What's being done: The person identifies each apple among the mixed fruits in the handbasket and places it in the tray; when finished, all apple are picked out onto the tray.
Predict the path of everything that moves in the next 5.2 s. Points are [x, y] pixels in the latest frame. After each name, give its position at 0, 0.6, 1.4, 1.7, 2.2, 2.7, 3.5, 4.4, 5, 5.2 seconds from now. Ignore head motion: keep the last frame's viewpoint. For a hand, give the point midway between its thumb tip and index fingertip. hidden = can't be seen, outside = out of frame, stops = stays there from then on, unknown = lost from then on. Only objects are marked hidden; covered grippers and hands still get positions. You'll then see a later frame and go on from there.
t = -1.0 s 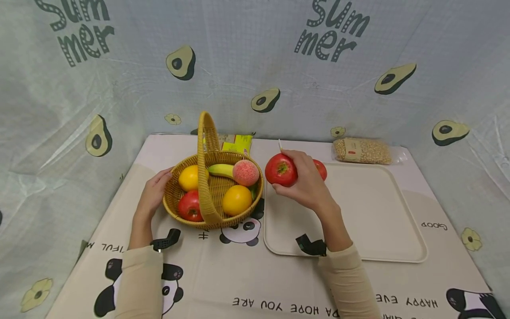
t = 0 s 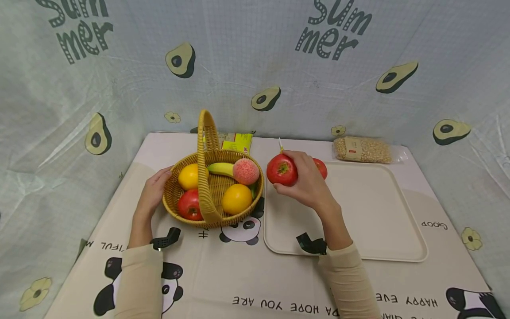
red apple: [282, 170] [282, 171] [305, 164] [325, 160] [343, 161] [348, 165] [348, 171] stops
right hand: [276, 170] [275, 170] [299, 161] [321, 154] [339, 154] [345, 159] [346, 165] [347, 165] [348, 162] [349, 161]

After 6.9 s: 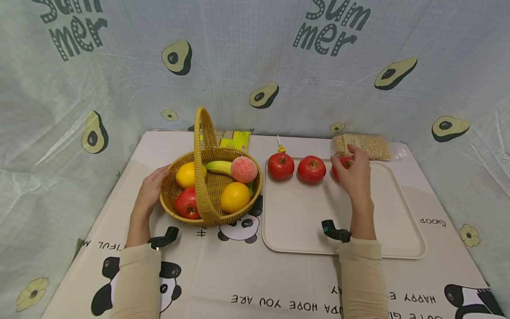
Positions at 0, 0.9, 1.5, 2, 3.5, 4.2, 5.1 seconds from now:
right hand: [337, 150] [324, 149] [314, 151] [291, 154] [215, 170] [189, 195] [185, 207]

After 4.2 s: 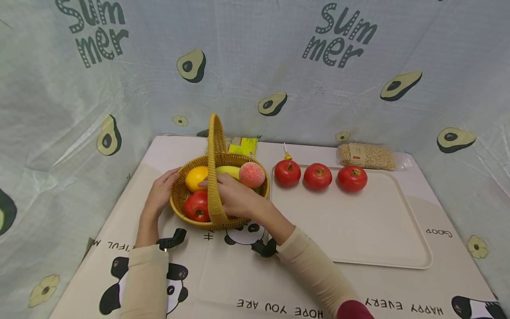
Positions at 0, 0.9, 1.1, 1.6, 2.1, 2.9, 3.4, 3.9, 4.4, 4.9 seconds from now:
red apple: [198, 206] [198, 206] [198, 206] [198, 206] [200, 207] [220, 193] [230, 190] [238, 193] [253, 183] [278, 173]
right hand: [200, 197] [194, 209] [193, 210] [193, 209] [196, 210] [215, 193] [222, 191] [233, 193] [246, 184] [270, 175]

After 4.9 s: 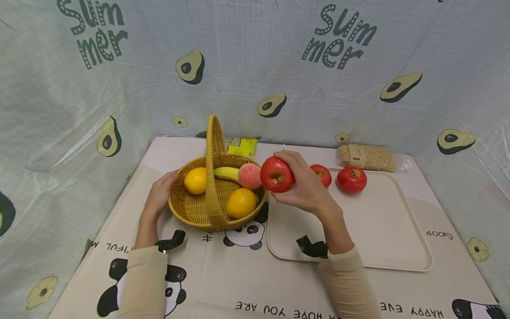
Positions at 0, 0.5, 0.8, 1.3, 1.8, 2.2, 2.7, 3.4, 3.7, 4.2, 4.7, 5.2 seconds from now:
red apple: [277, 175] [302, 175] [319, 169] [354, 160] [370, 163] [374, 166] [371, 170] [385, 174] [387, 180] [384, 184] stops
right hand: [270, 176] [293, 175] [312, 167] [348, 156] [365, 157] [370, 160] [368, 164] [383, 169] [385, 175] [381, 179] [384, 180] [391, 173]

